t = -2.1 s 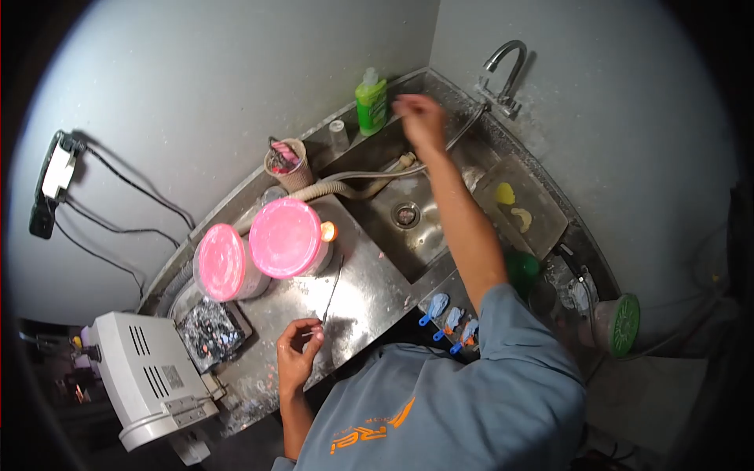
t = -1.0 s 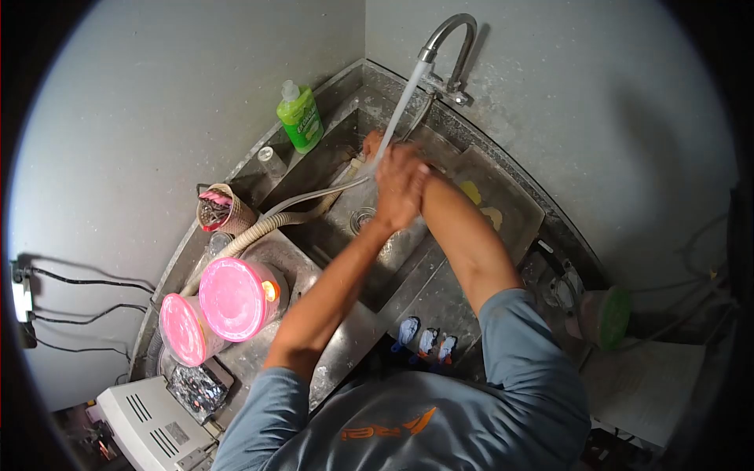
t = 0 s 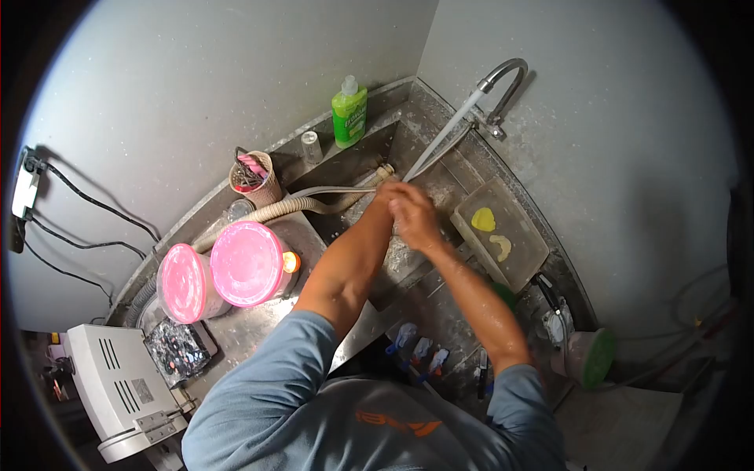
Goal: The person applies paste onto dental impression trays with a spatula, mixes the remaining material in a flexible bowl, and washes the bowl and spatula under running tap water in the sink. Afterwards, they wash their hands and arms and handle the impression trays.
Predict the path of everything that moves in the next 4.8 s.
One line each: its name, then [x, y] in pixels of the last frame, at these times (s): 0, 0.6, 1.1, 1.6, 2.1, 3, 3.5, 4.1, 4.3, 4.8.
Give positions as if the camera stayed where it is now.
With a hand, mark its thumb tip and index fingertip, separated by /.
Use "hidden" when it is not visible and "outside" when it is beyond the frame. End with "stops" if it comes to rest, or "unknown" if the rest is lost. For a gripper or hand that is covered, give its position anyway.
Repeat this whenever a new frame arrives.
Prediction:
blue impression tray with pale blue paste: [404, 337] [404, 337] [404, 337] [404, 337] [404, 337] [404, 335] [407, 329] [400, 326] [398, 322] [397, 320]
left hand: [394, 175]/[402, 182] [382, 210]/[386, 213] [411, 207]/[401, 180] [382, 246]/[378, 227] [361, 270]/[360, 253] [395, 354]/[388, 353] [392, 339]/[390, 347] [383, 336]/[380, 340] [385, 334]/[384, 345] [383, 333]/[382, 346]
right hand: [396, 202]/[392, 196] [504, 124]/[506, 121] [396, 194]/[394, 192] [443, 220]/[466, 203] [466, 269]/[476, 262] [465, 322]/[474, 331] [448, 332]/[448, 319] [415, 347]/[402, 326] [427, 347]/[417, 319] [407, 350]/[417, 305]

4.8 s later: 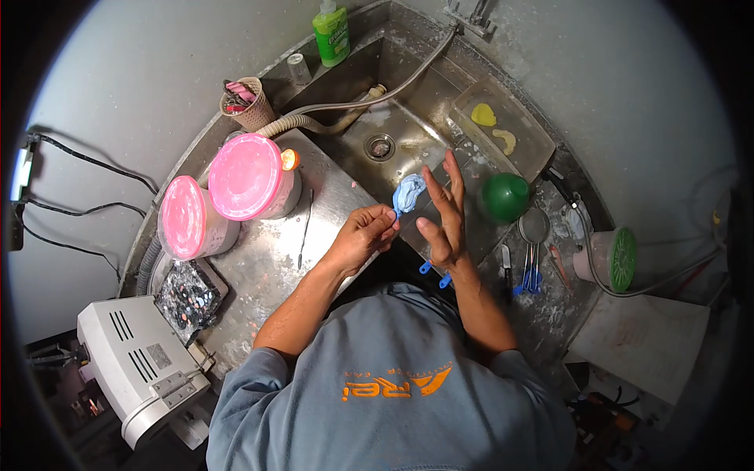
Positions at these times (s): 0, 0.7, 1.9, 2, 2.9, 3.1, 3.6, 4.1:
blue impression tray with pale blue paste: [408, 195] [394, 192] [388, 189] [390, 191] [373, 185] [373, 183] [380, 181] [381, 179]
left hand: [395, 212]/[396, 229] [380, 206]/[380, 223] [374, 206]/[374, 221] [375, 208]/[376, 224] [362, 201]/[362, 218] [365, 199]/[366, 215] [374, 197]/[378, 213] [375, 200]/[377, 215]
right hand: [423, 224]/[426, 171] [400, 228]/[399, 185] [388, 214]/[419, 156] [379, 211]/[425, 144] [402, 204]/[429, 151] [389, 213]/[417, 156] [387, 230]/[418, 172] [431, 213]/[435, 165]

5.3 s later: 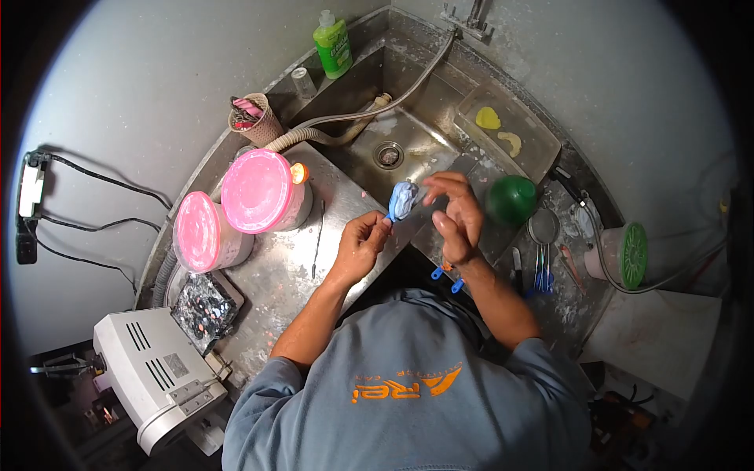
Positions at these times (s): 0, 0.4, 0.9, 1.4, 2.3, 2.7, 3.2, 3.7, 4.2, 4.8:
blue impression tray with pale blue paste: [402, 201] [408, 199] [385, 200] [359, 197] [349, 191] [342, 195] [347, 194] [349, 201] [369, 204] [399, 200]
left hand: [390, 221]/[389, 237] [391, 216]/[394, 235] [374, 218]/[375, 235] [352, 218]/[354, 235] [343, 214]/[350, 229] [339, 215]/[347, 232] [344, 218]/[349, 232] [346, 222]/[351, 237] [364, 224]/[369, 240] [388, 222]/[385, 233]
right hand: [436, 220]/[433, 178] [398, 217]/[441, 157] [468, 97]/[466, 91] [503, 29]/[486, 25] [413, 58]/[415, 55] [404, 73]/[404, 74] [402, 69]/[407, 74] [472, 28]/[479, 25] [480, 21]/[488, 26] [390, 211]/[381, 156]

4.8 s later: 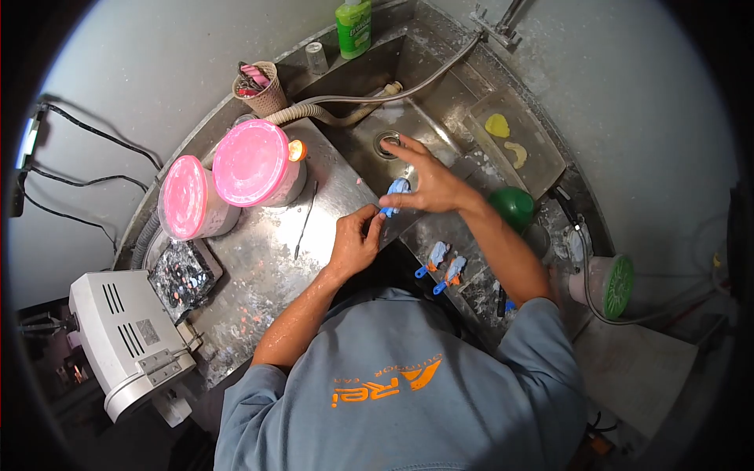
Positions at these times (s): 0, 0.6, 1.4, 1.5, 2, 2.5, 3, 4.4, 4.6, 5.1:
blue impression tray with pale blue paste: [396, 194] [388, 200] [375, 188] [375, 189] [376, 197] [379, 201] [420, 234] stops
blue and orange impression tray with paste: [436, 256] [436, 256] [436, 256] [436, 256] [436, 256] [436, 256] [436, 256] [443, 259] [425, 235] [339, 218]
left hand: [382, 215]/[377, 225] [371, 215]/[368, 224] [363, 205]/[363, 218] [364, 207]/[362, 221] [363, 215]/[360, 231] [368, 220]/[367, 234] [414, 246]/[414, 259] [427, 273]/[426, 284] [407, 254]/[410, 266] [336, 246]/[347, 254]
right hand: [385, 204]/[385, 146] [393, 170]/[404, 138] [372, 211]/[397, 124] [376, 213]/[401, 123] [388, 204]/[418, 125] [412, 173]/[427, 127] [463, 196]/[461, 169] [498, 147]/[495, 135] [519, 80]/[517, 70] [533, 37]/[530, 34]

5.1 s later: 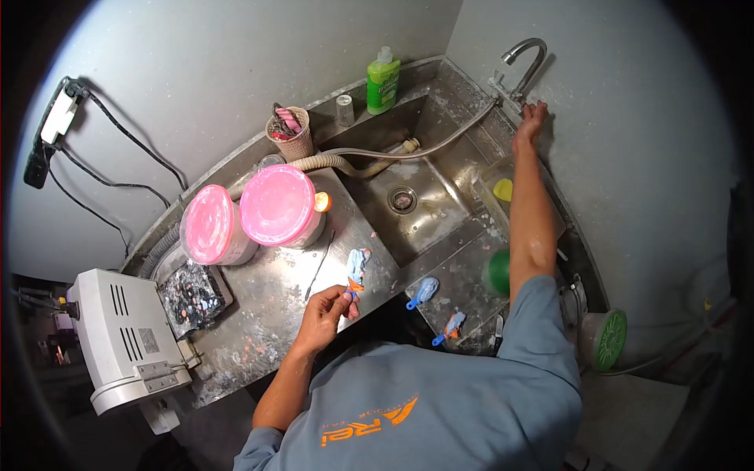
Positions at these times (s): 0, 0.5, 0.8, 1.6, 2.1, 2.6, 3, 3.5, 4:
blue and orange impression tray with paste: [356, 270] [355, 256] [354, 251] [356, 247] [361, 252] [367, 246] [380, 245] stops
left hand: [351, 294]/[359, 302] [348, 282]/[356, 291] [348, 276]/[356, 285] [352, 274]/[360, 283] [353, 278]/[361, 286] [353, 270]/[360, 279] [361, 270]/[365, 280] stops
right hand: [544, 105]/[541, 101] [530, 96]/[539, 98] [499, 103]/[517, 101] [447, 112]/[443, 125] [517, 103]/[526, 103] [442, 169]/[444, 165] [397, 213]/[381, 206] [379, 249]/[361, 239] [383, 250]/[377, 241]

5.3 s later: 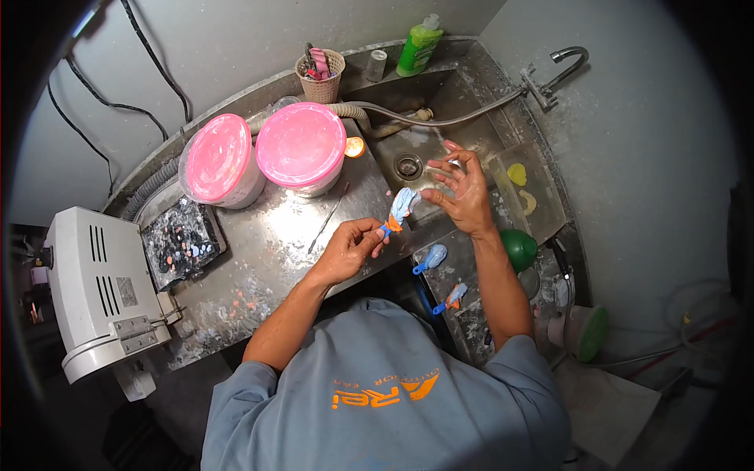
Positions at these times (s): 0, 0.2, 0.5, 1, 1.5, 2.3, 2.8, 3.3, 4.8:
blue and orange impression tray with paste: [401, 208] [399, 206] [395, 204] [393, 204] [392, 208] [380, 210] [379, 213] [385, 212] [430, 258]
left hand: [385, 231]/[387, 245] [383, 228]/[385, 242] [379, 228]/[382, 242] [380, 229]/[382, 243] [377, 231]/[381, 246] [367, 235]/[370, 248] [365, 239]/[370, 253] [371, 238]/[375, 251] [415, 273]/[413, 284]
right hand: [425, 193]/[448, 156] [458, 158]/[470, 141] [469, 168]/[452, 146] [412, 227]/[396, 194] [492, 152]/[489, 130] [513, 98]/[508, 96] [483, 95]/[485, 91] [484, 91]/[478, 94] [522, 174]/[525, 168]

